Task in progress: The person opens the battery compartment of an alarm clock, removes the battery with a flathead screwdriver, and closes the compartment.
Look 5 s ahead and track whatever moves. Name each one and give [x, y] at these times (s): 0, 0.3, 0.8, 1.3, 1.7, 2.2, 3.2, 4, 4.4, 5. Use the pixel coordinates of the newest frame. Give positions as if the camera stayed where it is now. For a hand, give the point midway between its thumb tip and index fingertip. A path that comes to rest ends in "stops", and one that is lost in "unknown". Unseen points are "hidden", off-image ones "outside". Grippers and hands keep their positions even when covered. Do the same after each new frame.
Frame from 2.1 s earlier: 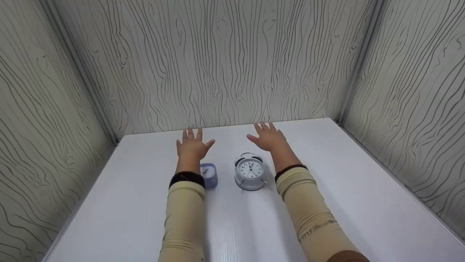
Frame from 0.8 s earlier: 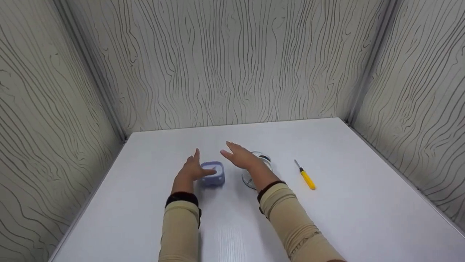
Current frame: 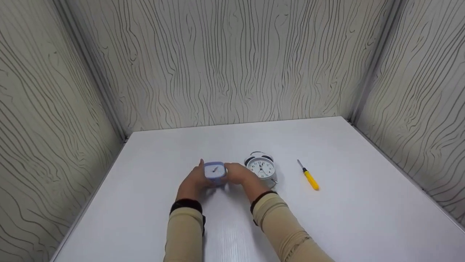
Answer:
small blue alarm clock: [215, 173] [215, 173] [216, 173] [220, 169] [225, 165] [230, 164] [238, 185] [239, 183] [239, 181] [238, 178]
right hand: [226, 179] [226, 182] [226, 183] [229, 180] [233, 176] [236, 173] [245, 193] [250, 189] [248, 187] [246, 186]

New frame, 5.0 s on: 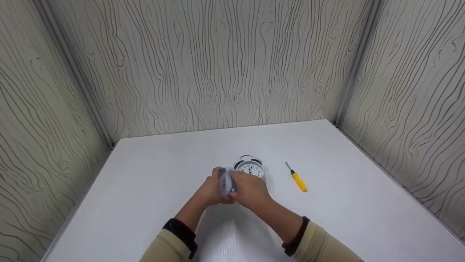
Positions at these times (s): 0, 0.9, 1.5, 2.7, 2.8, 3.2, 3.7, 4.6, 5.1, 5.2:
small blue alarm clock: [227, 182] [231, 176] [233, 174] [235, 176] [235, 177] [236, 180] [235, 196] [237, 205] stops
blue battery cover: hidden hidden hidden hidden hidden [243, 189] [240, 206] [240, 214] stops
left hand: [233, 189] [236, 185] [240, 183] [239, 184] [240, 184] [240, 187] [241, 204] [238, 209] stops
right hand: [235, 190] [236, 179] [239, 178] [240, 181] [240, 182] [242, 186] [242, 202] [243, 212] stops

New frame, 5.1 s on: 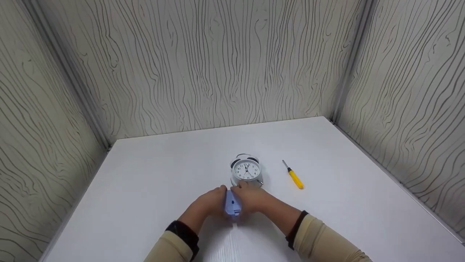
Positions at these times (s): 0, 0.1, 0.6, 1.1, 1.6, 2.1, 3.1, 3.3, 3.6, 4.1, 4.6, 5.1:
blue battery cover: [236, 213] [236, 213] [236, 213] [237, 211] [237, 211] [234, 211] [233, 210] [233, 209] [233, 208] [233, 205] [233, 203] [241, 186]
right hand: [239, 210] [239, 211] [238, 209] [245, 200] [241, 211] [244, 215] [246, 215] [245, 216] [246, 216] [244, 216] [246, 212] [251, 197]

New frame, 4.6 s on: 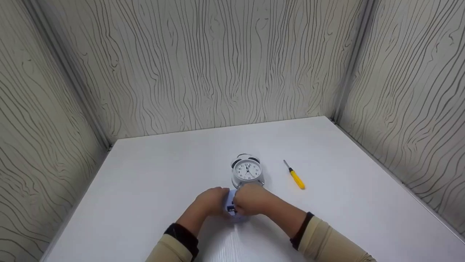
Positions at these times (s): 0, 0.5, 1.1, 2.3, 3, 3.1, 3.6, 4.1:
blue battery cover: [234, 203] [242, 186] [260, 194] [267, 206] stops
right hand: [247, 212] [252, 197] [267, 200] [274, 209] [282, 190] [285, 184] [296, 179] [298, 185]

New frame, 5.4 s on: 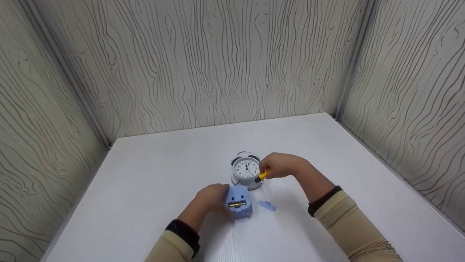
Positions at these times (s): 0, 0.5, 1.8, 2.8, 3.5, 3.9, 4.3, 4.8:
yellow-handled screwdriver: [261, 178] [257, 185] [256, 188] [263, 189] [265, 193] [265, 195] [264, 191] [265, 190]
right hand: [269, 184] [265, 190] [264, 194] [270, 196] [274, 200] [274, 202] [272, 198] [272, 197]

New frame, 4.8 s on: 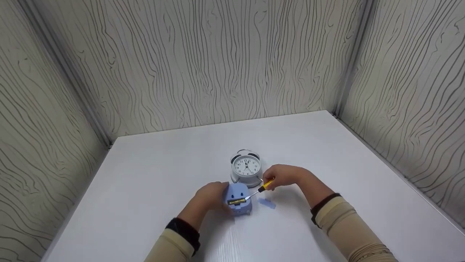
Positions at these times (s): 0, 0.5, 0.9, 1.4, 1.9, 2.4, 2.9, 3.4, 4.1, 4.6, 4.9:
yellow-handled screwdriver: [264, 188] [269, 180] [271, 170] [277, 171] [280, 179] [281, 180] [282, 181] [277, 177] stops
right hand: [271, 195] [275, 188] [280, 179] [283, 177] [289, 185] [288, 187] [287, 184] [276, 176] [252, 189] [248, 205] [248, 208]

